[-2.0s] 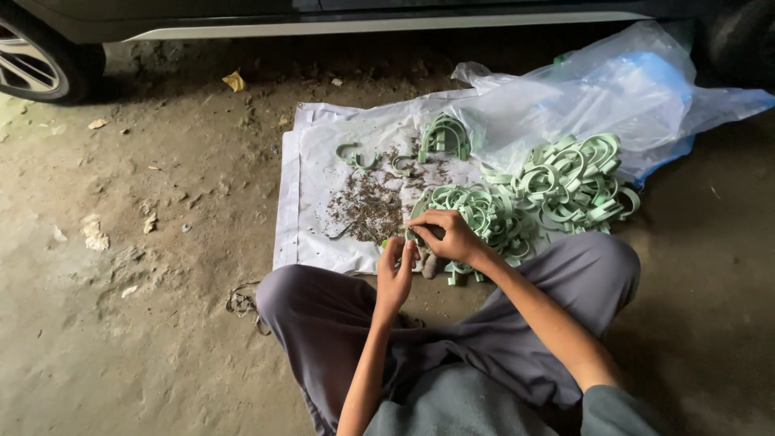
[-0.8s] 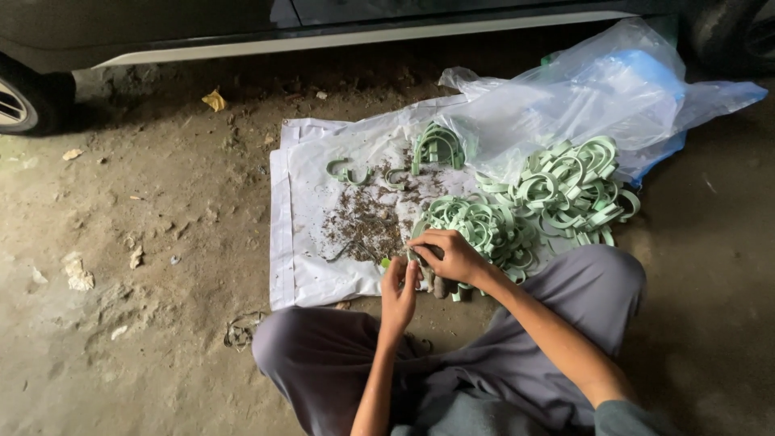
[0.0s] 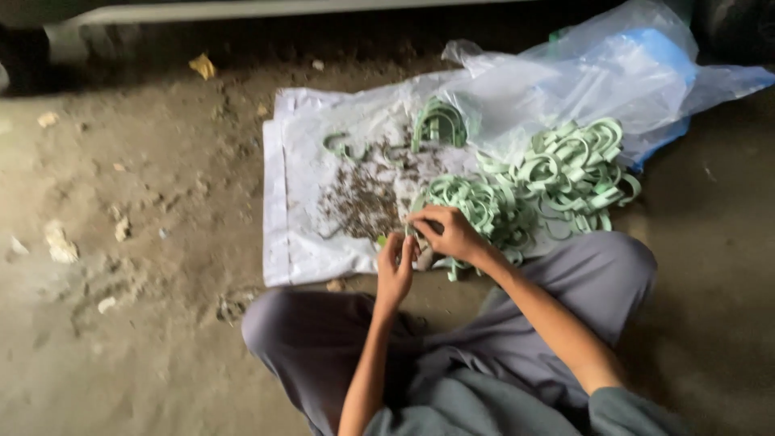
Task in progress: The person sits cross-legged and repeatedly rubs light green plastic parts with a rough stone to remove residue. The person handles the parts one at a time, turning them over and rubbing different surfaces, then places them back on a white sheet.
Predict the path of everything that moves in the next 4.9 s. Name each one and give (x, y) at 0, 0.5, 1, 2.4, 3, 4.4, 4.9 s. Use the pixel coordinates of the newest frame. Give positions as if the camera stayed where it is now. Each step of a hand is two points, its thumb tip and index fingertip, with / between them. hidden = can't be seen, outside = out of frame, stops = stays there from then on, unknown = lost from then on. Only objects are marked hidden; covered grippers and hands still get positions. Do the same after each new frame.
dirty brown rag: (425, 252) (450, 277) (446, 264) (458, 263) (466, 252) (461, 267) (466, 252)
light green plastic hook: (409, 230) (428, 236) (432, 215) (438, 236) (427, 235) (436, 245) (442, 240)
left hand: (408, 238)/(416, 247) (422, 253)/(430, 258) (424, 237)/(431, 241) (438, 249)/(439, 256) (427, 254)/(430, 244) (436, 262)/(443, 263) (443, 267)/(446, 263)
right hand: (413, 220)/(406, 223) (427, 235)/(419, 232) (430, 231)/(426, 229) (444, 217)/(441, 213) (450, 218)/(442, 203) (434, 227)/(440, 233) (448, 209)/(455, 213)

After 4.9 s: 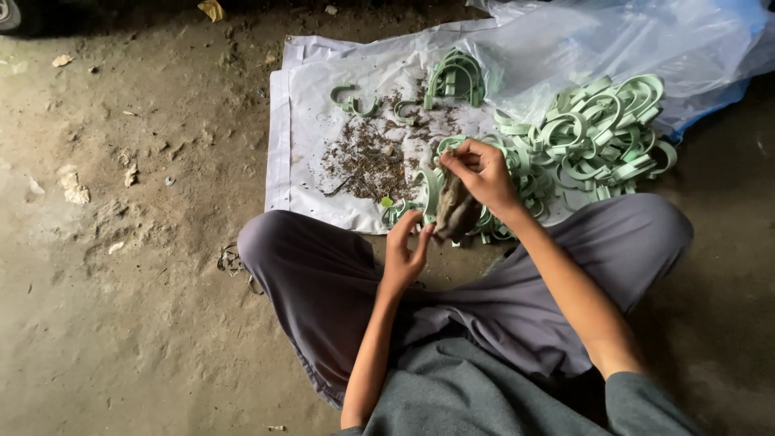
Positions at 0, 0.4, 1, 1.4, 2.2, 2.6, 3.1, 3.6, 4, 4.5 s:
dirty brown rag: (455, 208) (454, 227) (444, 209) (454, 223) (459, 218) (427, 212) (433, 225) (435, 217) (436, 217) (466, 238)
light green plastic hook: (431, 194) (426, 176) (427, 184) (432, 189) (424, 184) (436, 188) (508, 176) (483, 184) (482, 187) (499, 122)
left hand: (429, 223)/(433, 219) (433, 221)/(425, 196) (428, 204)/(429, 210) (429, 209)/(432, 216) (386, 197)/(408, 182) (436, 230)/(437, 230) (428, 239)/(438, 238) (431, 240)/(442, 236) (433, 238)/(444, 239) (450, 256)/(467, 242)
right hand: (440, 160)/(448, 165) (425, 187)/(441, 202) (434, 181)/(437, 179) (440, 177)/(443, 179) (434, 174)/(436, 174) (434, 175)/(426, 169) (471, 194)/(461, 212) (463, 191)/(450, 206) (457, 177)/(441, 189) (489, 120)/(492, 119)

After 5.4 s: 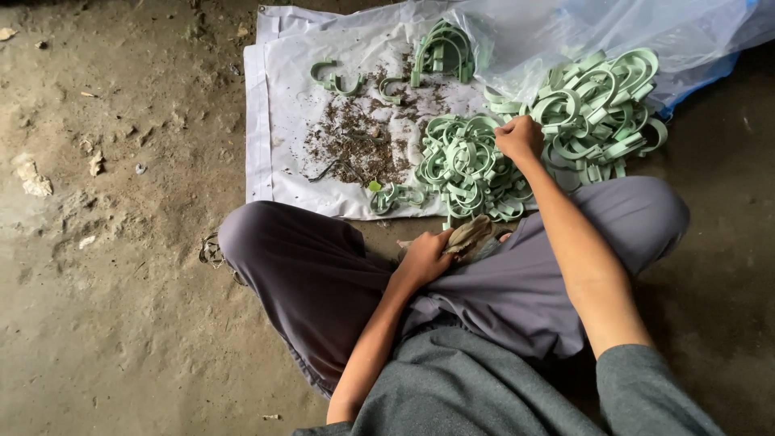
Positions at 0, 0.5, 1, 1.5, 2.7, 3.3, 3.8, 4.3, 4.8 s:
dirty brown rag: (469, 236) (469, 238) (466, 232) (428, 180) (449, 115) (512, 87) (510, 84) (507, 82) (505, 80)
light green plastic hook: (346, 90) (346, 90) (346, 90) (346, 90) (346, 90) (346, 90) (346, 90) (356, 85) (412, 30)
left hand: (453, 257)/(452, 235) (452, 257)/(453, 234) (452, 251)/(454, 229) (412, 200)/(418, 172) (426, 102)/(420, 94) (403, 2)/outside (359, 81)/(359, 81) (350, 86)/(349, 84) (400, 28)/(404, 33)
right hand: (498, 131)/(501, 132) (504, 127)/(499, 130) (500, 127)/(506, 117) (457, 159)/(457, 151) (448, 100)/(463, 96) (590, 55)/(552, 27) unknown

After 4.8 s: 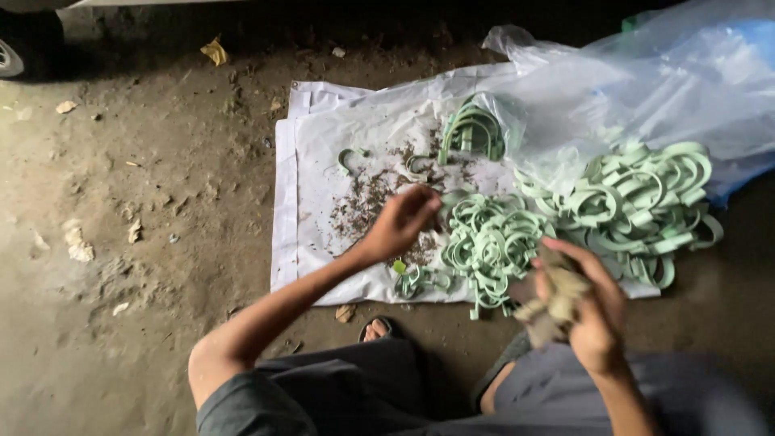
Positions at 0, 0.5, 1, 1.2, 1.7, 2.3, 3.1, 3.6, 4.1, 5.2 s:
dirty brown rag: (553, 300) (487, 386) (511, 366) (513, 359) (495, 368) (482, 372) (482, 363) (488, 394) (507, 377) (491, 360)
light green plastic hook: (446, 201) (466, 348) (491, 340) (501, 347) (467, 304) (467, 293) (473, 297) (472, 295) (475, 307) (469, 302)
left hand: (435, 206)/(439, 209) (464, 375)/(471, 369) (473, 380)/(480, 363) (489, 400)/(494, 374) (461, 358)/(471, 336) (460, 350)/(464, 329) (469, 350)/(478, 332) (467, 344)/(473, 324) (473, 351)/(478, 330) (460, 333)/(474, 340)
right hand: (571, 284)/(551, 245) (487, 360)/(478, 322) (525, 301)/(509, 293) (522, 299)/(518, 281) (502, 347)/(493, 351) (466, 370)/(466, 342) (485, 333)/(483, 332) (487, 329)/(484, 334) (501, 316)/(500, 320) (490, 309)/(493, 314)

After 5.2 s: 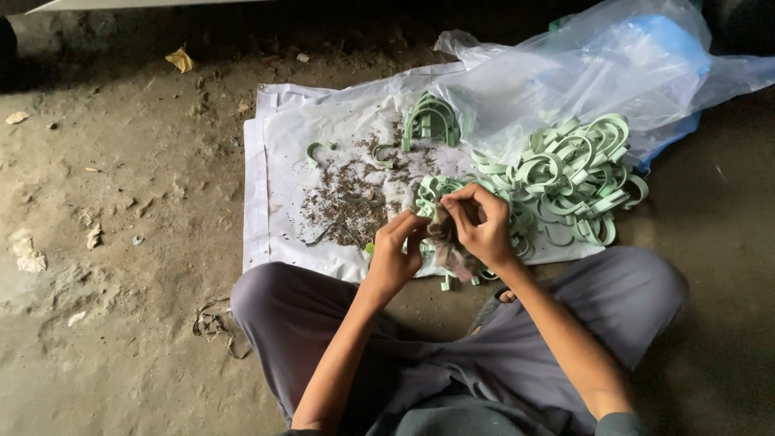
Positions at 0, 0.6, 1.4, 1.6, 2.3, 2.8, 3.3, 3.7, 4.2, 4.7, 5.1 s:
dirty brown rag: (449, 242) (459, 242) (453, 249) (454, 246) (451, 259) (451, 235) (465, 249) (442, 252) (465, 252) (454, 266) (461, 252)
light green plastic hook: (429, 203) (441, 211) (454, 204) (436, 198) (439, 194) (438, 191) (442, 197) (436, 198) (431, 198) (436, 212) (438, 211)
left hand: (422, 226)/(433, 226) (431, 241)/(446, 251) (433, 225)/(437, 215) (429, 224)/(422, 210) (430, 229)/(437, 220) (432, 223)/(433, 207) (435, 227)/(433, 210) (439, 223)/(444, 217) (430, 223)/(429, 220) (436, 229)/(435, 221) (438, 224)/(439, 219)
right hand: (444, 199)/(447, 203) (456, 200)/(460, 206) (465, 199)/(477, 202) (452, 211)/(477, 210) (445, 226)/(439, 232) (441, 218)/(435, 218) (454, 215)/(456, 214) (433, 219)/(432, 214) (433, 221)/(427, 209) (444, 207)/(438, 202) (443, 202)/(441, 201)

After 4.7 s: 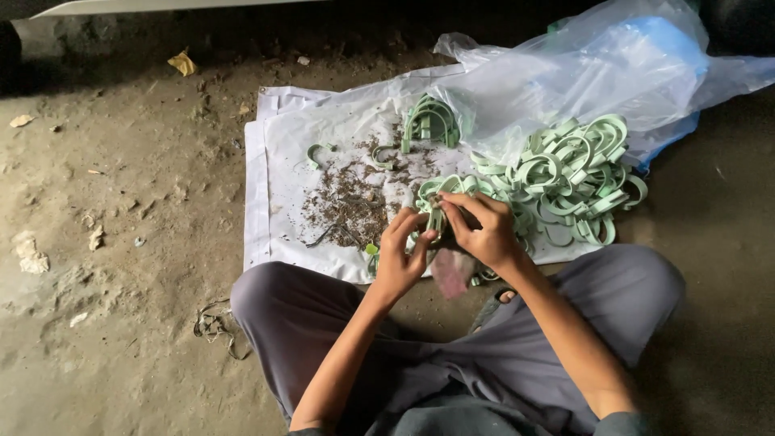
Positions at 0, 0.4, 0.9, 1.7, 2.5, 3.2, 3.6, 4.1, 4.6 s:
dirty brown rag: (452, 264) (459, 251) (519, 216) (449, 245) (452, 259) (466, 227) (446, 254) (434, 239) (430, 222)
light green plastic hook: (434, 211) (436, 209) (435, 209) (435, 220) (433, 223) (425, 218) (429, 215) (417, 207) (379, 190)
left hand: (434, 227)/(433, 220) (435, 223)/(437, 218) (441, 224)/(440, 226) (436, 229)/(426, 213) (440, 232)/(429, 237) (438, 237)/(428, 233) (431, 228)/(429, 224) (417, 216)/(416, 215) (407, 221)/(415, 223)
right hand: (441, 206)/(436, 201) (441, 200)/(438, 200) (446, 199)/(442, 197) (439, 203)/(438, 202) (443, 214)/(438, 213) (472, 184)/(472, 181) (446, 209)/(447, 207) (434, 231)/(435, 233) (433, 218)/(436, 220)

